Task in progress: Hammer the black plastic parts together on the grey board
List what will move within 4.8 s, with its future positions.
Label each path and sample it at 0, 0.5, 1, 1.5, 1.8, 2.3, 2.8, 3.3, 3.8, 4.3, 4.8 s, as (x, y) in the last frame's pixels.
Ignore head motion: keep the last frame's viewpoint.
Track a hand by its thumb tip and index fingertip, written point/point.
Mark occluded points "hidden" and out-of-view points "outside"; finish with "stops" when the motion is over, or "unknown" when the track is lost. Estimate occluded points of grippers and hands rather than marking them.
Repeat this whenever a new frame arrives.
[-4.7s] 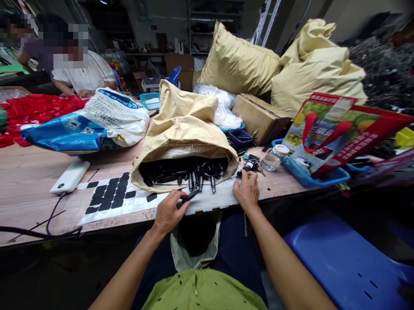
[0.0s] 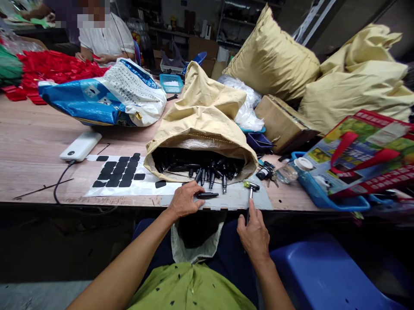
black plastic part: (206, 195) (206, 195) (211, 234) hidden hidden hidden hidden hidden hidden hidden hidden
black plastic part: (198, 176) (198, 176) (198, 176) (198, 176) (196, 177) (197, 180) (195, 187) (196, 189) (201, 191) (201, 193) (203, 193)
left hand: (201, 201)/(205, 194) (202, 196)/(204, 194) (203, 230)/(207, 228) (198, 234)/(201, 229) (197, 184)/(197, 185) (203, 186)/(200, 185) (201, 192)/(200, 186) (201, 196)/(198, 186) (205, 194)/(199, 188) (203, 196)/(204, 191) (203, 196)/(203, 192)
right hand: (244, 214)/(251, 199) (244, 215)/(251, 200) (244, 216)/(251, 199) (244, 216)/(251, 199) (244, 216)/(252, 199) (244, 216)/(252, 199) (244, 216)/(252, 199) (244, 216)/(252, 199) (244, 216)/(252, 199) (245, 216)/(251, 199) (246, 223)/(254, 204)

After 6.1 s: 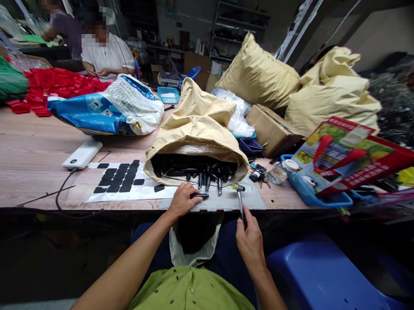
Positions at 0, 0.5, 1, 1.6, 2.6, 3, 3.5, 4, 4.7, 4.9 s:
small hammer with yellow-green tip: (243, 214) (241, 213) (240, 214) (241, 213) (226, 211) (212, 216) (223, 215) (244, 211) stops
black plastic part: (200, 180) (200, 180) (200, 180) (199, 178) (200, 195) (198, 195) (200, 195) (200, 192) (210, 218) (208, 235)
left hand: (200, 197)/(200, 194) (201, 198)/(201, 197) (201, 236)/(202, 229) (198, 184)/(198, 179) (201, 199)/(202, 194) (202, 199)/(202, 195) (201, 198)/(202, 195) (199, 192)/(202, 192) (209, 219)/(211, 218) (208, 235)/(209, 235)
right hand: (240, 218)/(242, 205) (239, 216)/(243, 203) (240, 217)/(243, 203) (240, 218)/(243, 204) (228, 222)/(226, 205) (217, 225)/(213, 207) (224, 224)/(222, 207) (244, 214)/(244, 202) stops

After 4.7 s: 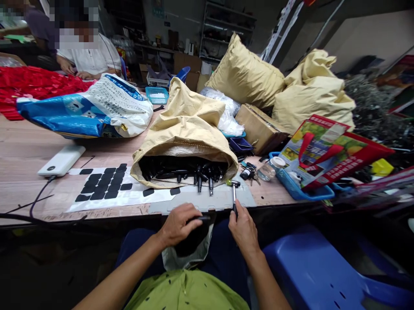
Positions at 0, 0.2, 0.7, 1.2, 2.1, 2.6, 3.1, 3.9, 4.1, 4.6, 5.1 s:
small hammer with yellow-green tip: (235, 210) (235, 211) (235, 210) (235, 211) (216, 216) (203, 219) (218, 214) (234, 214) stops
black plastic part: (201, 219) (200, 236) hidden hidden hidden hidden hidden hidden hidden hidden hidden
left hand: (201, 220)/(203, 219) (200, 237)/(201, 236) (193, 203)/(195, 200) (181, 173)/(182, 172) (193, 199)/(193, 195) (193, 199)/(193, 197) (193, 199)/(193, 195) (191, 195)/(194, 195) (192, 195)/(194, 195) (194, 201)/(194, 200) (197, 232)/(198, 233)

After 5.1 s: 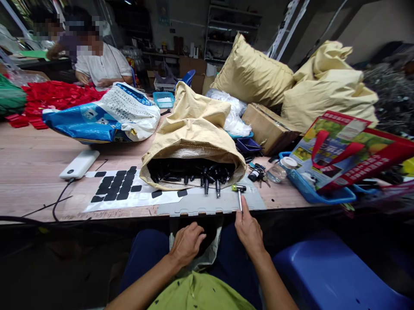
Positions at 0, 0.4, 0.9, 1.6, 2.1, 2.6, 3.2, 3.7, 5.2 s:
black plastic part: hidden hidden (191, 183) (198, 198) stops
left hand: (204, 235)/(205, 236) (191, 190)/(192, 187) (194, 192)/(194, 191) (200, 199)/(199, 195) stops
right hand: (240, 210)/(245, 198) (240, 211)/(245, 198) (240, 212)/(245, 198) (240, 210)/(246, 197) (284, 159)/(320, 140) (282, 150)/(319, 126) (270, 175)/(314, 155) (241, 206)/(244, 198) (280, 156)/(338, 128)

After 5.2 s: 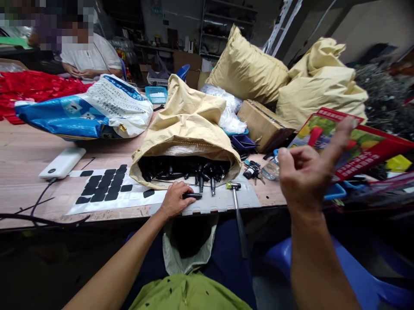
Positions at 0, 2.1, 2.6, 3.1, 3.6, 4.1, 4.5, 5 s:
small hammer with yellow-green tip: (239, 217) (244, 211) (204, 215) (206, 218) (206, 216) (207, 220) (246, 206) (246, 197)
right hand: (275, 153)/(334, 124) (238, 213)/(240, 198) (204, 218)/(200, 198) (208, 217)/(203, 199) (205, 217)/(201, 198) (209, 219)/(204, 201) (246, 204)/(244, 192) (241, 188)/(239, 179)

